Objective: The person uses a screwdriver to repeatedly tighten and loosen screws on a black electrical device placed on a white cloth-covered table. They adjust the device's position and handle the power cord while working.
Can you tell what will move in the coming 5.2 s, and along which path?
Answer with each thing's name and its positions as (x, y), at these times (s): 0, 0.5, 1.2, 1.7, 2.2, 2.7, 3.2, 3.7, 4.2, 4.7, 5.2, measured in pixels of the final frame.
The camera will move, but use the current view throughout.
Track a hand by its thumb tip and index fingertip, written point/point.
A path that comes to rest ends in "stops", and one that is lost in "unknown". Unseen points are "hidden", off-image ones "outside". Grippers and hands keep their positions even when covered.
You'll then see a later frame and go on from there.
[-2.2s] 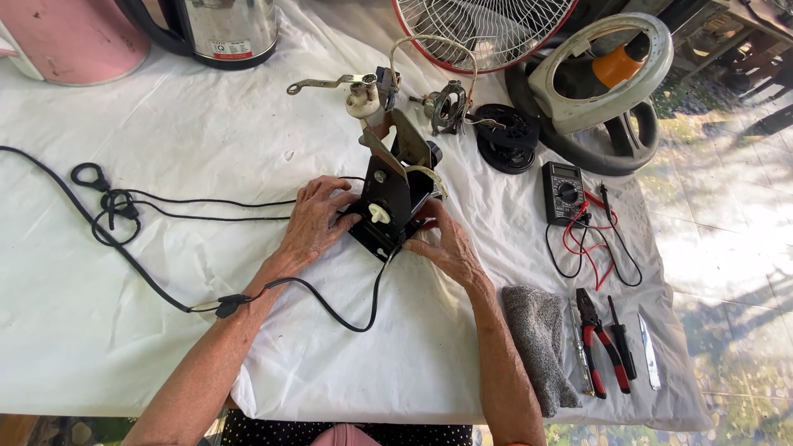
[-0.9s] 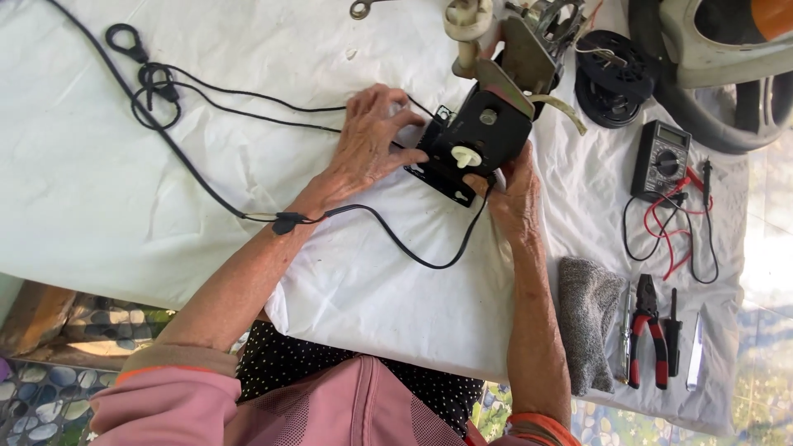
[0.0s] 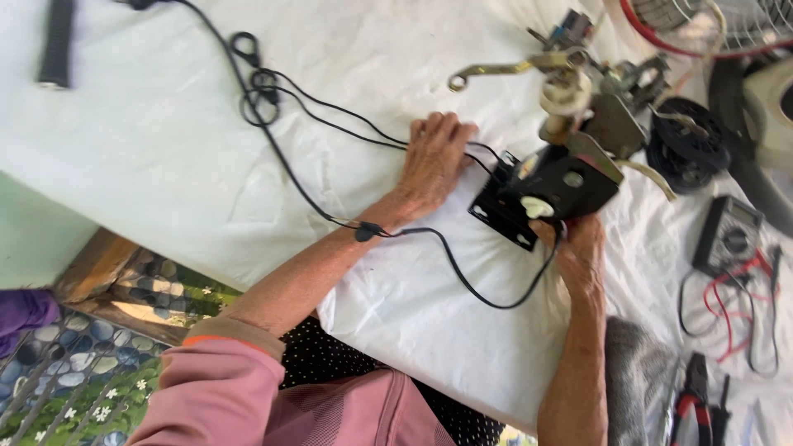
small gray-handled paintbrush: hidden hidden hidden hidden hidden hidden hidden (586, 231) (599, 220) (613, 209) (610, 222)
left hand: (468, 162)/(474, 136) (476, 158)/(484, 140) (479, 147)/(486, 143) (479, 147)/(483, 145) (476, 146)/(481, 146) stops
right hand: (531, 224)/(560, 188) (530, 223)/(559, 191) (529, 224)/(563, 188) (528, 224)/(562, 186) (534, 223)/(562, 190) (535, 222)/(563, 187) (537, 221)/(567, 178) (565, 226)/(587, 209) (583, 222)/(597, 221) (616, 213)/(631, 200) (597, 212)/(612, 206)

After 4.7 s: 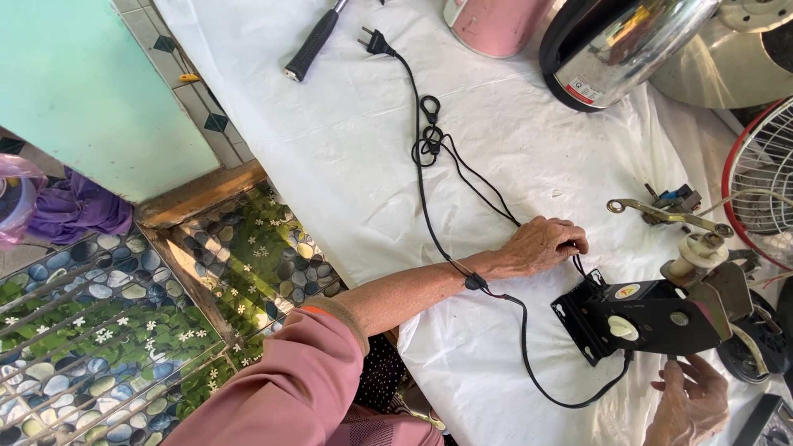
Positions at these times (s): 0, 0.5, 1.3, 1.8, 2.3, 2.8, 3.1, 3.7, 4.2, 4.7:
right hand: (675, 364)/(692, 359) (654, 356)/(669, 357) (649, 354)/(668, 353) stops

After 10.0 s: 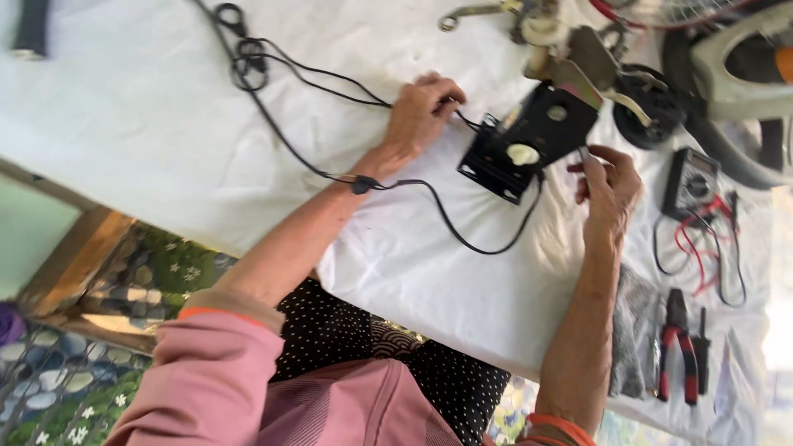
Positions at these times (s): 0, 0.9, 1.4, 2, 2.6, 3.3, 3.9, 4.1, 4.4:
black fan mounting bracket assembly with cords: (545, 128) (545, 128) (538, 131) (518, 127) (526, 126) (521, 127) (515, 131) (522, 132) (535, 139)
small gray-handled paintbrush: (585, 157) (596, 153) (596, 162) (608, 171) (605, 172) (593, 172) (582, 175) (574, 177) (592, 183)
left hand: (459, 104)/(462, 105) (469, 140)/(461, 140) (483, 144)/(471, 144) (461, 140)/(459, 131) (469, 152)/(460, 135) (466, 154)/(460, 140) (468, 157)/(456, 140) (488, 164)/(472, 137) (491, 163)/(486, 132)
right hand: (589, 162)/(588, 150) (626, 158)/(608, 149) (628, 152)/(605, 158) (649, 165)/(621, 168) (641, 163)/(613, 169) (622, 160)/(598, 172) (613, 162)/(588, 174) (599, 166)/(582, 172) (609, 169)/(591, 179)

